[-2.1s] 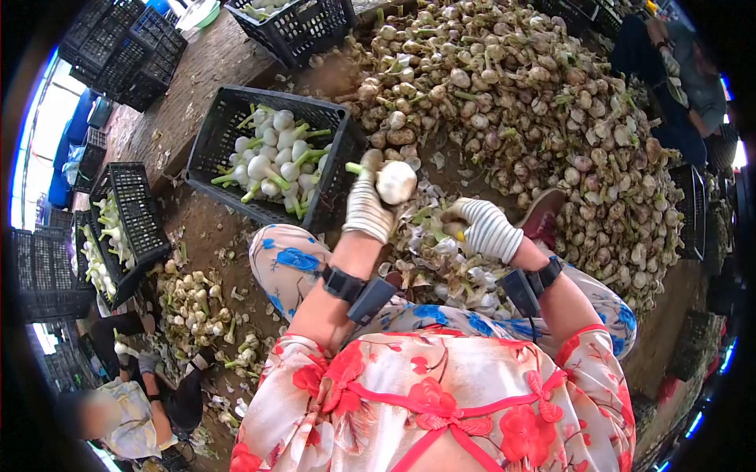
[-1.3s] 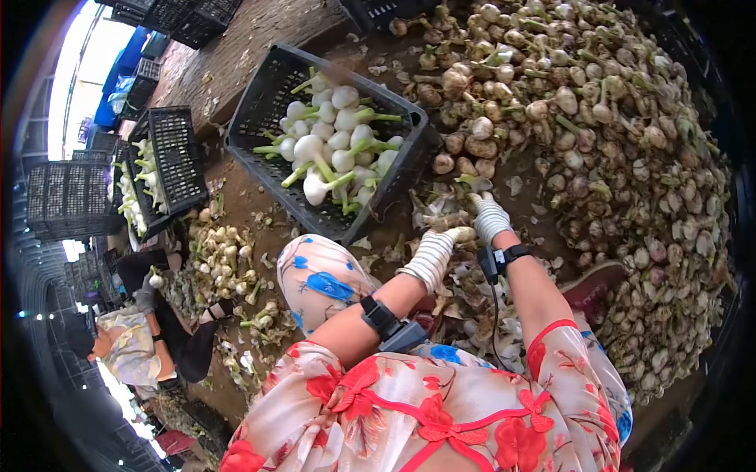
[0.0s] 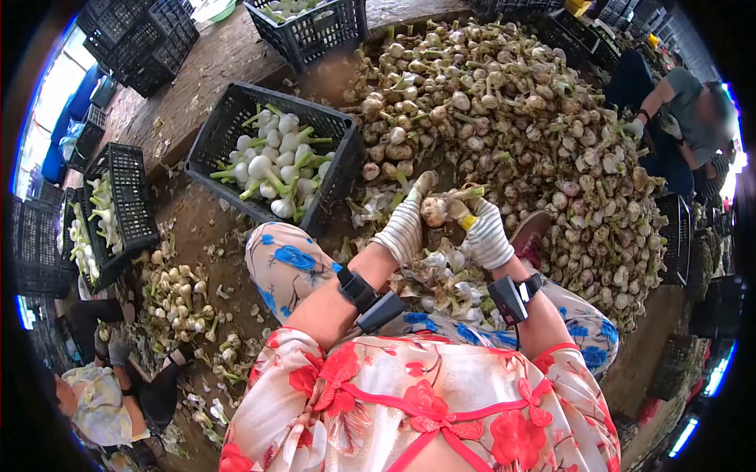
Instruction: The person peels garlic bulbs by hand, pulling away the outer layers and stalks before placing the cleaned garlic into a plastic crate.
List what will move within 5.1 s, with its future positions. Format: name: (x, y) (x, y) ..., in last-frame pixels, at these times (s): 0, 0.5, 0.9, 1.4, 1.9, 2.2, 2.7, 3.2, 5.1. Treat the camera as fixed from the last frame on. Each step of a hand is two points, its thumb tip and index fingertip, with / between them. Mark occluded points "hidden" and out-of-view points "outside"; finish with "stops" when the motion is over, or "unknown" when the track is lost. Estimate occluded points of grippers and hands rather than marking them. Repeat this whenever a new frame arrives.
small yellow-handled knife: (465, 219) (461, 219) (464, 220) (463, 215) (494, 216) (490, 247) (451, 218) hidden (470, 213)
garlic bulb with stalk: (435, 211) (433, 211) (425, 190) (419, 195) (404, 174) (394, 167) outside hidden hidden
left hand: (428, 175)/(444, 194) (430, 194)/(437, 190) (435, 207)/(418, 177) (426, 199)/(421, 176) (383, 165)/(396, 160) (373, 166)/(392, 164) (327, 52)/(348, 61) (383, 162)/(387, 164) (425, 192)/(432, 191)
right hand: (452, 204)/(448, 197) (458, 208)/(453, 194) (456, 199)/(450, 189) (454, 200)/(445, 197) (485, 204)/(478, 204) (493, 221)/(485, 223) (446, 210)/(448, 201) (407, 174)/(416, 161) (458, 202)/(451, 199)

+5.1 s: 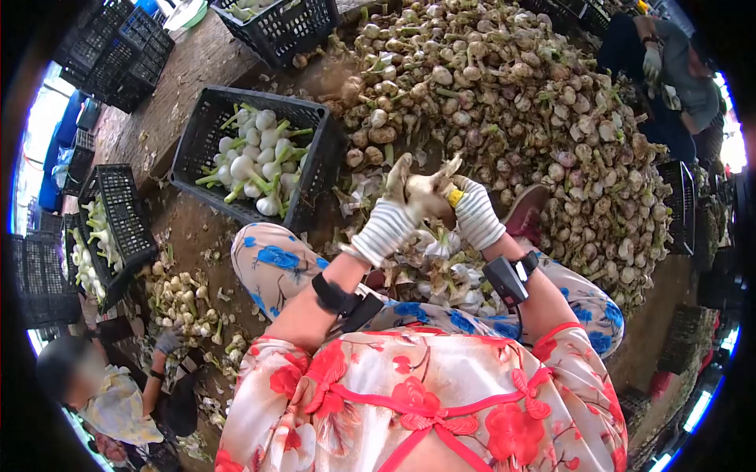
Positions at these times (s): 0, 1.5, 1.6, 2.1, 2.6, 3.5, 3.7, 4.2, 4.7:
small yellow-handled knife: (454, 196) (439, 202) (430, 202) (482, 209) (416, 202) (489, 152) (484, 154) (462, 163) (457, 185)
garlic bulb with stalk: (422, 189) (403, 190) (398, 188) (373, 164) (405, 167) outside hidden hidden hidden
garlic bulb with stalk: hidden hidden hidden hidden hidden hidden hidden (420, 150) (423, 183)
left hand: (406, 176)/(414, 174) (402, 175)/(402, 167) (403, 178)/(401, 171) (349, 152)/(367, 151) (384, 160)/(394, 160) (299, 55)/(310, 62) (352, 119)/(356, 120) (436, 170)/(415, 135) (423, 181)/(420, 165)
right hand: (439, 184)/(432, 182) (426, 190)/(420, 180) (417, 190)/(412, 179) (461, 204)/(457, 209) (411, 186)/(418, 161) (487, 145)/(500, 129) (493, 133)/(495, 121) (451, 142)/(442, 139) (441, 164)/(432, 163)

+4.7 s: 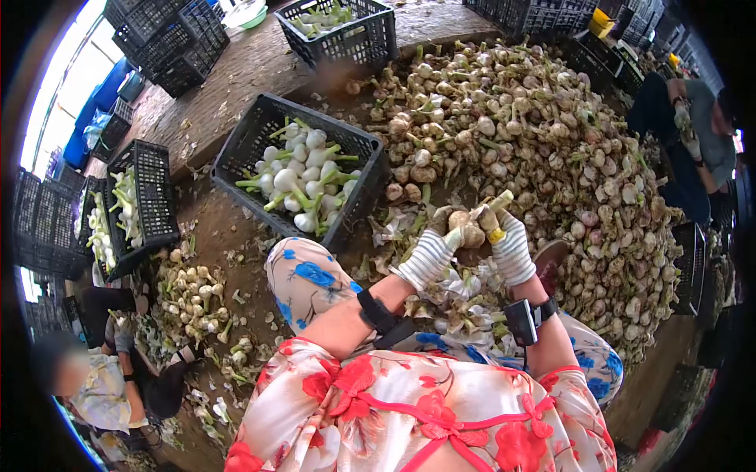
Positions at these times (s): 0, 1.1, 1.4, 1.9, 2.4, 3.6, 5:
small yellow-handled knife: (495, 234) (490, 242) (489, 224) (478, 244) (468, 247) (479, 240) (482, 239)
garlic bulb with stalk: (465, 228) (432, 209) (433, 221) (442, 234) (450, 216) (446, 229) (429, 221)
left hand: (467, 226)/(464, 211) (412, 194)/(439, 197) (413, 201)/(434, 204) (432, 201)/(443, 217) (438, 220)/(450, 209) (450, 224)/(448, 212) (426, 196)/(424, 209)
right hand: (485, 213)/(475, 211) (479, 223)/(467, 215) (481, 214)/(482, 204) (463, 229)/(461, 229) (454, 234)/(454, 223) (466, 230)/(467, 226) (480, 228)/(484, 225)

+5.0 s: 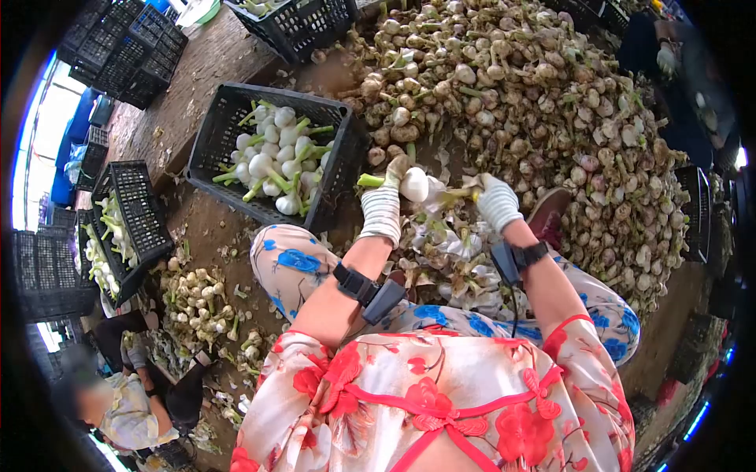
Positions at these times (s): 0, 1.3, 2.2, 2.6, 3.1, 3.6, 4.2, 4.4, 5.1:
small yellow-handled knife: (475, 196) (477, 205) (474, 207) (495, 220) (531, 206) (494, 192) (507, 209) (521, 231) (540, 247)
garlic bulb with stalk: (413, 184) (252, 143) (249, 131) hidden hidden hidden hidden hidden hidden
garlic bulb with stalk: (377, 156) (377, 156) (377, 156) (377, 156) (377, 156) (401, 168) (485, 212) (498, 236) (516, 241)
bunch of garlic peel scraps: hidden hidden (205, 112) (312, 94) hidden hidden hidden hidden hidden
left hand: (403, 159)/(405, 173) (261, 145)/(247, 146) (205, 111)/(211, 110) (308, 96)/(324, 96) (389, 165)/(369, 154) (414, 173)/(397, 162) (482, 201)/(484, 192) (491, 203)/(502, 202) (511, 215)/(532, 230)
right hand: (471, 185)/(475, 181) (467, 198)/(472, 201) (460, 202)/(461, 204) (482, 212)/(480, 211) (522, 197)/(520, 203) (484, 183)/(482, 188) (499, 189)/(489, 198) (515, 216)/(510, 214) (540, 228)/(537, 220)

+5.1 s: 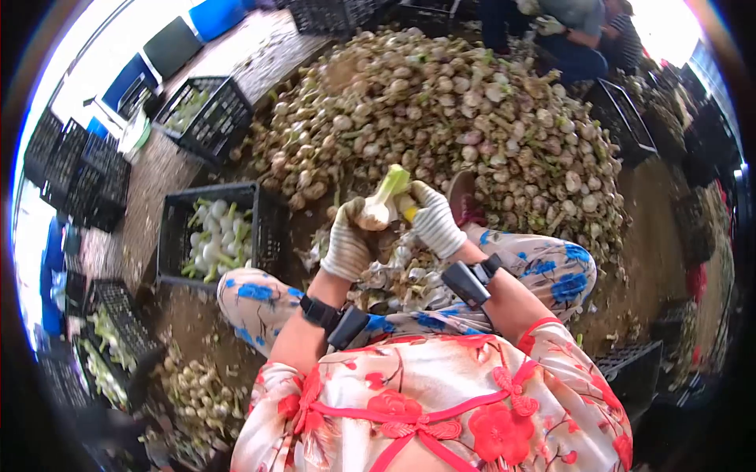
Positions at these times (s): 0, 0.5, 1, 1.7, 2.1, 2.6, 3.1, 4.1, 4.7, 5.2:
small yellow-handled knife: (410, 212) (394, 220) (402, 203) (395, 239) (401, 216) (406, 156) (366, 190) (367, 209) (376, 183) (369, 211)
garlic bulb with stalk: (374, 214) (361, 207) (375, 225) (314, 216) (223, 222) hidden hidden hidden hidden hidden
garlic bulb with stalk: hidden hidden hidden hidden hidden (399, 160) (344, 199) (328, 194) (331, 207) (335, 212)
left hand: (355, 195)/(386, 200) (366, 213)/(342, 198) (369, 230)/(370, 207) (295, 204)/(310, 200) (223, 224)/(244, 209) (351, 209)/(341, 198) (332, 193)/(342, 185) (325, 205)/(320, 186) (327, 211)/(334, 191) (334, 211)/(334, 193)
right hand: (399, 197)/(397, 193) (384, 209)/(383, 202) (389, 190)/(387, 190) (387, 242)/(390, 236) (395, 215)/(403, 211) (402, 154)/(403, 148) (350, 182)/(348, 184) (351, 198)/(347, 189) (355, 174)/(350, 175) (354, 200)/(355, 196)

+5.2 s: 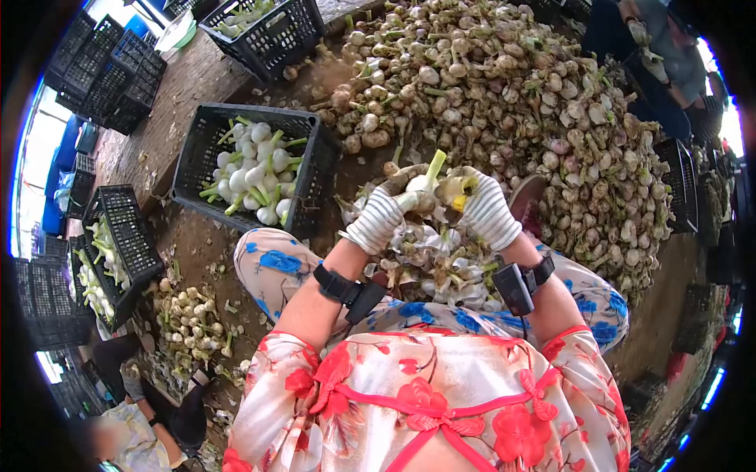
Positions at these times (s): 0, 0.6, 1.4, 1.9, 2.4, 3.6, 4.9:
small yellow-handled knife: (458, 202) (456, 228) (439, 242) (457, 202) (473, 165) (454, 188) (457, 178)
garlic bulb with stalk: (421, 191) (394, 166) (350, 160) hidden hidden hidden hidden
garlic bulb with stalk: hidden hidden hidden (503, 152) (462, 146) (412, 181) (424, 205)
left hand: (427, 196)/(427, 169) (378, 156)/(388, 153) (338, 160)/(349, 153) (388, 176)/(385, 162) (425, 155)/(431, 162) (431, 194)/(419, 172) (423, 218)/(426, 177)
right hand: (446, 184)/(445, 177) (445, 221)/(446, 216) (427, 239)/(429, 237) (493, 164)/(500, 156) (471, 134)/(468, 133) (439, 169)/(432, 172) (451, 170)/(450, 163)

